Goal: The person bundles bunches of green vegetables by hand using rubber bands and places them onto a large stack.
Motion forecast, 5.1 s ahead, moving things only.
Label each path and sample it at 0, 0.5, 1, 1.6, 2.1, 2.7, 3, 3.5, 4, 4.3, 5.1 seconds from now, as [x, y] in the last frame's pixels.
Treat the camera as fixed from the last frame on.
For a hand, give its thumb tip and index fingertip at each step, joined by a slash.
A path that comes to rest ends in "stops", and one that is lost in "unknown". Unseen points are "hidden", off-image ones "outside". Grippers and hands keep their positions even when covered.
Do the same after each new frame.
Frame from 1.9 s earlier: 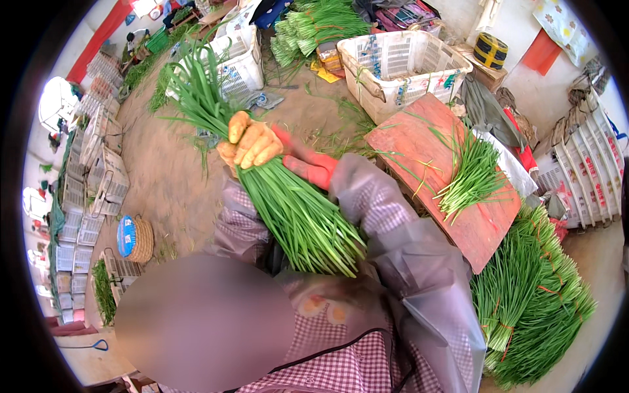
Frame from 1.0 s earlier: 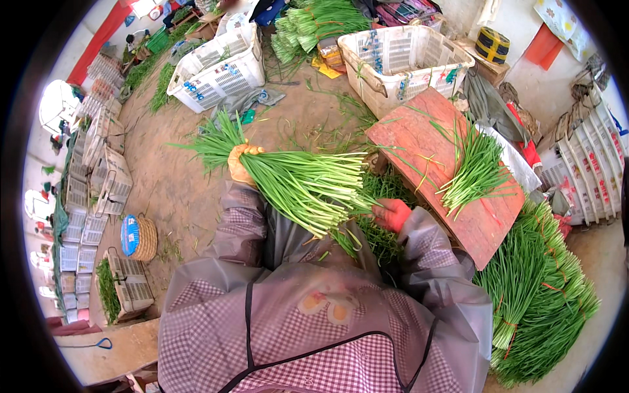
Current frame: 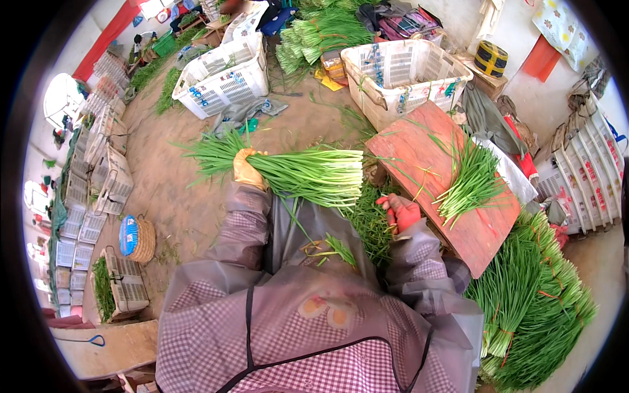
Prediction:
large bunch of green chives: [283, 171] [282, 171] [283, 170] [288, 171] [288, 166] [272, 166] [255, 183] [262, 185] [267, 188] [259, 184] [263, 183]
left hand: [249, 149]/[251, 152] [249, 155]/[252, 155] [250, 155]/[254, 156] [258, 155]/[267, 156] [254, 157]/[258, 159] [261, 156]/[258, 156] [217, 159]/[222, 164] [213, 156]/[215, 163] [221, 155]/[223, 158] [209, 155]/[212, 161] [215, 158]/[216, 152]
right hand: [386, 199]/[380, 206] [376, 209]/[371, 201] [381, 214]/[366, 206] [345, 197]/[341, 188] [359, 196]/[355, 193] [363, 162]/[342, 156] [396, 167]/[388, 168] [367, 190]/[359, 186] [332, 208]/[326, 202] [380, 222]/[377, 214] [320, 193]/[319, 180]

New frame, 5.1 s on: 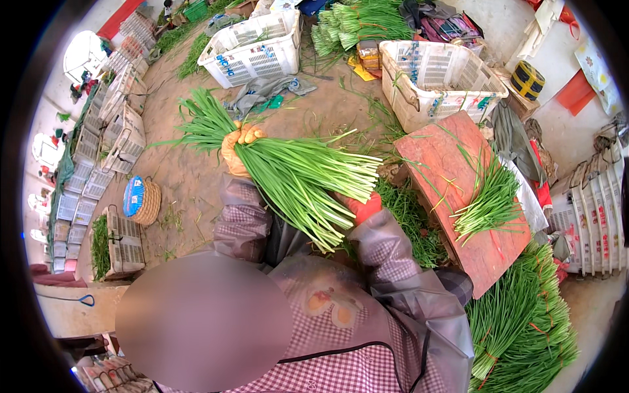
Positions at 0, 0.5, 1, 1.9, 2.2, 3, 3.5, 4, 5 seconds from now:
large bunch of green chives: [283, 167] [293, 174] [277, 161] [287, 163] [286, 168] [284, 169] [277, 179] [284, 176] [290, 134]
left hand: [235, 133]/[236, 127] [253, 134]/[255, 132] [235, 128]/[238, 135] [243, 133]/[245, 139] [240, 131]/[241, 136] [237, 135]/[237, 131] [227, 143]/[226, 135] [234, 129]/[234, 122] [240, 113]/[243, 117]
right hand: [341, 187]/[341, 173] [377, 193]/[375, 186] [354, 211]/[349, 205] [349, 233]/[343, 240] [390, 218]/[381, 214] [345, 218]/[340, 194] [399, 191]/[396, 183] [360, 208]/[354, 208] [333, 244]/[326, 228]

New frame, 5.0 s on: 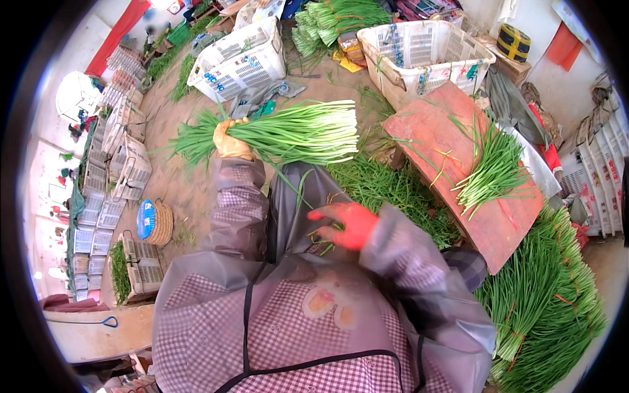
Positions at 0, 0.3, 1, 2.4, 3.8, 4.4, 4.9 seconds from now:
large bunch of green chives: [275, 135] [289, 108] [319, 182] [338, 233] [311, 204] [316, 214] [312, 210]
left hand: [225, 124]/[228, 127] [237, 86]/[241, 90] [273, 165]/[281, 152] [326, 246]/[344, 238] [305, 181]/[323, 178] [320, 193]/[326, 190] [344, 163]/[365, 150]
right hand: [323, 232]/[315, 217] [334, 178]/[333, 170] [400, 171]/[373, 156] [483, 169]/[478, 165] [330, 182]/[332, 163] [327, 185]/[330, 162] [332, 177]/[335, 163]

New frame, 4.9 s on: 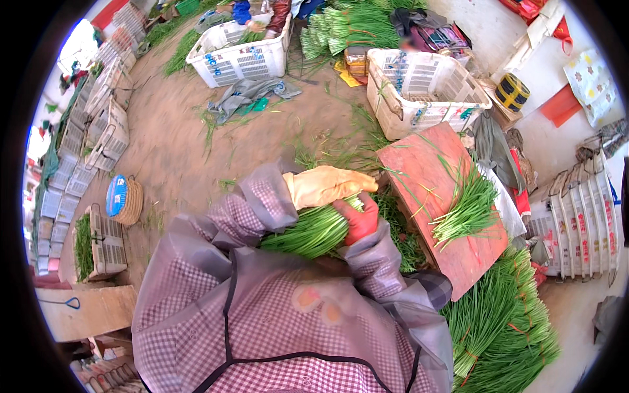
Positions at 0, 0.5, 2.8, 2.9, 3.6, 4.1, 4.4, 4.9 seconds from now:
large bunch of green chives: [314, 231] [434, 136] [411, 179] stops
left hand: [357, 195]/[373, 184] [300, 200]/[313, 188] [385, 224]/[393, 232] [386, 224]/[393, 232] [393, 222]/[399, 224] [395, 221]/[398, 225] [393, 225]/[397, 229] [393, 234]/[398, 233]
right hand: [337, 202]/[341, 189] [507, 107]/[509, 102] [426, 194]/[422, 195] [427, 195]/[424, 195] [418, 225]/[410, 219] [407, 222]/[410, 220] [401, 229]/[405, 231] [370, 238]/[367, 237]

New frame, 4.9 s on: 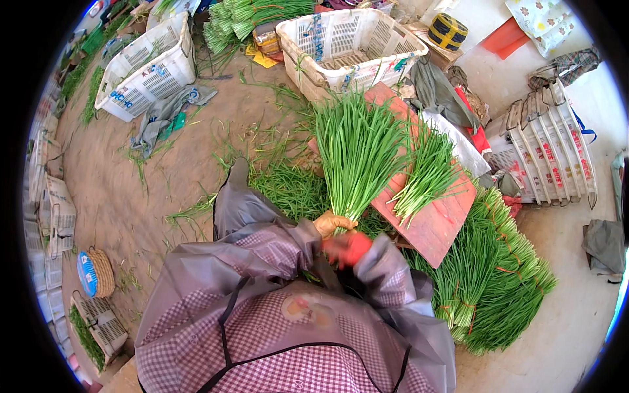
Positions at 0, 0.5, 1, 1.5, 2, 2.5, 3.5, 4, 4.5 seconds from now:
large bunch of green chives: [356, 159] [357, 148] [356, 157] [355, 148] [358, 150] [360, 156] [356, 160] [359, 158] [371, 139]
left hand: [352, 228]/[356, 224] [353, 227]/[354, 223] [350, 228]/[351, 224] [351, 230]/[354, 222] [348, 230]/[350, 230] [351, 224]/[356, 225] [352, 224]/[357, 218] [350, 228]/[356, 217] [355, 220]/[362, 196]
right hand: [329, 246]/[325, 243] [336, 180]/[344, 176] [302, 255]/[291, 256] [345, 163]/[350, 160] [325, 185]/[322, 188] [336, 216]/[337, 204] [362, 223]/[363, 215] [338, 223]/[336, 226] [371, 223]/[371, 177]

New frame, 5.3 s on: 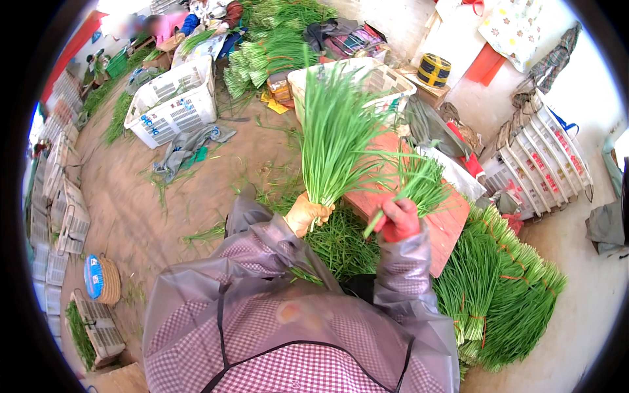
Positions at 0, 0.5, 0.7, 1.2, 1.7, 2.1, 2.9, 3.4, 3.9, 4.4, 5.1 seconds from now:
large bunch of green chives: [334, 142] [353, 136] [398, 165] [396, 180] [440, 109] [396, 145] [427, 190] [419, 191] [420, 189] [419, 190] [425, 190]
small bunch of green chives: [423, 184] [423, 184] [423, 184] [423, 184] [423, 184] [423, 184] [431, 202] [421, 199] [423, 197] [421, 197] [427, 197]
left hand: [330, 214]/[332, 200] [336, 195]/[332, 176] [336, 195]/[339, 169] [335, 202]/[347, 174] [403, 179]/[401, 124] [396, 154]/[400, 156] [400, 194]/[401, 188] [357, 200]/[358, 196] [414, 220]/[394, 188] [407, 223]/[393, 187] [409, 226]/[400, 189]
right hand: [377, 206]/[369, 204] [324, 197]/[331, 174] [336, 180]/[332, 173] [381, 177]/[370, 168] [385, 153]/[399, 129] [390, 177]/[396, 163] [438, 186]/[429, 180] [422, 186]/[415, 182] [418, 185]/[417, 183] [439, 213]/[437, 213] [429, 235]/[430, 234]

